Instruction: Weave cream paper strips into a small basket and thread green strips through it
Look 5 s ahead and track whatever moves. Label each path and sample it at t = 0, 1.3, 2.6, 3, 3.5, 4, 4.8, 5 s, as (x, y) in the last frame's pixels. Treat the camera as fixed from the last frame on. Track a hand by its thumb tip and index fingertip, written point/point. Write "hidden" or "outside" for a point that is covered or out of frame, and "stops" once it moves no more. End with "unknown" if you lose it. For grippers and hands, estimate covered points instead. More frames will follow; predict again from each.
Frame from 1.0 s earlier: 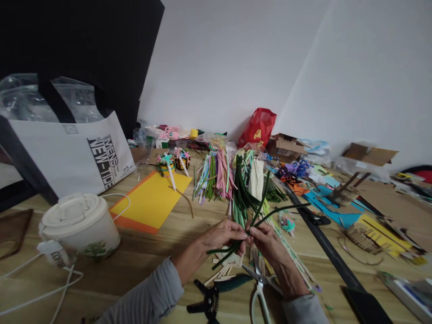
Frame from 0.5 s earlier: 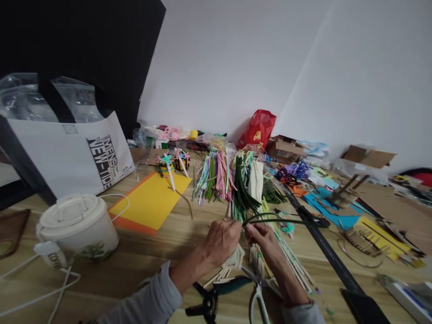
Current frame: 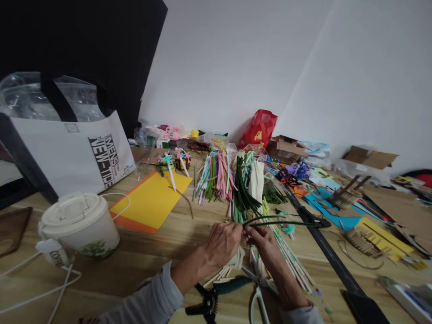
bunch of dark green strips: (243, 227) (245, 229) (252, 239) (244, 225) (244, 227) (250, 235) (254, 251) (252, 238)
left hand: (236, 237)/(238, 237) (241, 234)/(241, 238) (255, 245)/(250, 252) (240, 232)/(240, 235) (242, 231)/(243, 237) unknown
right hand: (246, 227)/(243, 232) (249, 227)/(248, 232) (269, 216)/(265, 216) (247, 227)/(244, 230) (247, 228)/(244, 229) (253, 234)/(249, 234) (266, 218)/(262, 218) (273, 215)/(265, 212)

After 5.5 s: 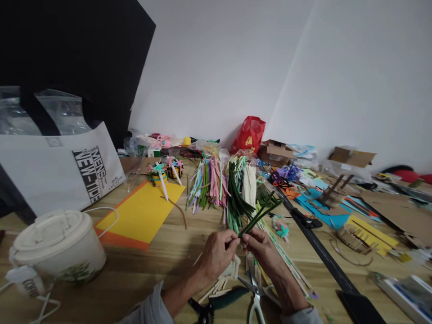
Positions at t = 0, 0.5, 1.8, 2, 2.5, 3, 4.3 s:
bunch of dark green strips: (239, 236) (246, 244) (245, 244) (246, 242) (242, 241) (239, 235) (242, 236)
left hand: (239, 241)/(239, 250) (247, 248)/(244, 256) (245, 248)/(244, 255) (246, 243)/(246, 255) (246, 245)/(242, 255) (235, 244)/(237, 247) (244, 240)/(242, 251)
right hand: (242, 238)/(242, 240) (249, 244)/(246, 247) (248, 243)/(246, 246) (249, 244)/(246, 244) (267, 221)/(260, 218) (242, 238)/(238, 236) (245, 240)/(243, 242)

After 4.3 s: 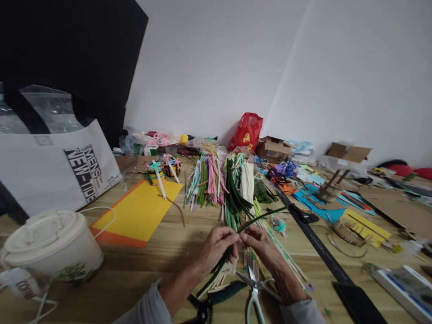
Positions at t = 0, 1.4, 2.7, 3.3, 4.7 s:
bunch of dark green strips: (239, 232) (246, 245) (242, 241) (239, 237) (241, 243)
left hand: (241, 236)/(239, 246) (247, 247)/(251, 259) (244, 243)/(242, 251) (242, 241)/(240, 247) (241, 246)/(240, 248)
right hand: (242, 236)/(240, 238) (250, 246)/(247, 247) (246, 242)/(243, 244) (246, 229)/(242, 236) (271, 217)/(269, 214)

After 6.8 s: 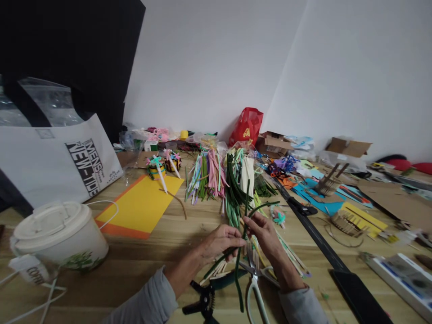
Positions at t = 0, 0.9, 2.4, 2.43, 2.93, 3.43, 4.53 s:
bunch of dark green strips: (244, 233) (238, 236) (232, 233) (231, 233) stops
left hand: (248, 244)/(242, 246) (245, 242)/(241, 248) (229, 222)/(228, 229) (229, 223)/(228, 229) (231, 224)/(226, 227) (229, 224)/(224, 226) (233, 233)/(227, 246)
right hand: (244, 219)/(247, 225) (240, 222)/(240, 234) (234, 238)/(234, 242) (234, 239)/(233, 241) (231, 236)/(229, 235) (233, 235)/(229, 238) (233, 230)/(236, 241)

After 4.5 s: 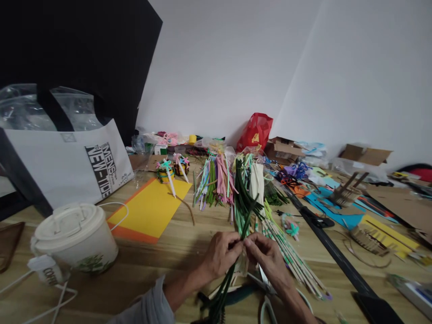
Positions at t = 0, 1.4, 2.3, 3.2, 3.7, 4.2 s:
bunch of dark green strips: (242, 239) (249, 244) (245, 242) (279, 243) (266, 244) (256, 247)
small cream woven basket: (236, 262) (236, 262) (236, 262) (236, 262) (235, 259) (231, 242)
left hand: (246, 243)/(239, 257) (248, 248)/(249, 261) (244, 248)/(242, 260) (233, 234)/(231, 232) (229, 254)/(222, 249) (229, 234)/(220, 233)
right hand: (246, 240)/(248, 252) (252, 244)/(249, 250) (247, 243)/(245, 247) (273, 228)/(274, 239) (264, 237)/(264, 247) (253, 245)/(257, 253)

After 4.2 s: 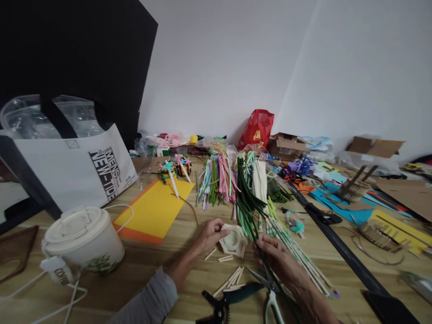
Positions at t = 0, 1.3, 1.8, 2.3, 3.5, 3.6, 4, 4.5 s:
bunch of dark green strips: (259, 245) (243, 258) (251, 252) (255, 256) (248, 257) (247, 257) (253, 257) (248, 255)
left hand: (231, 232)/(223, 232) (225, 227)/(222, 227) (228, 227)/(225, 228) (224, 229)/(224, 228) (232, 229)/(228, 230) (232, 230)/(228, 230) (241, 241)/(238, 241) (233, 231)/(228, 232)
right hand: (256, 244)/(260, 251) (240, 256)/(243, 263) (243, 247)/(249, 262) (247, 248)/(249, 260) (243, 242)/(240, 260) (243, 243)/(241, 264) (245, 238)/(245, 261) (241, 246)/(240, 261)

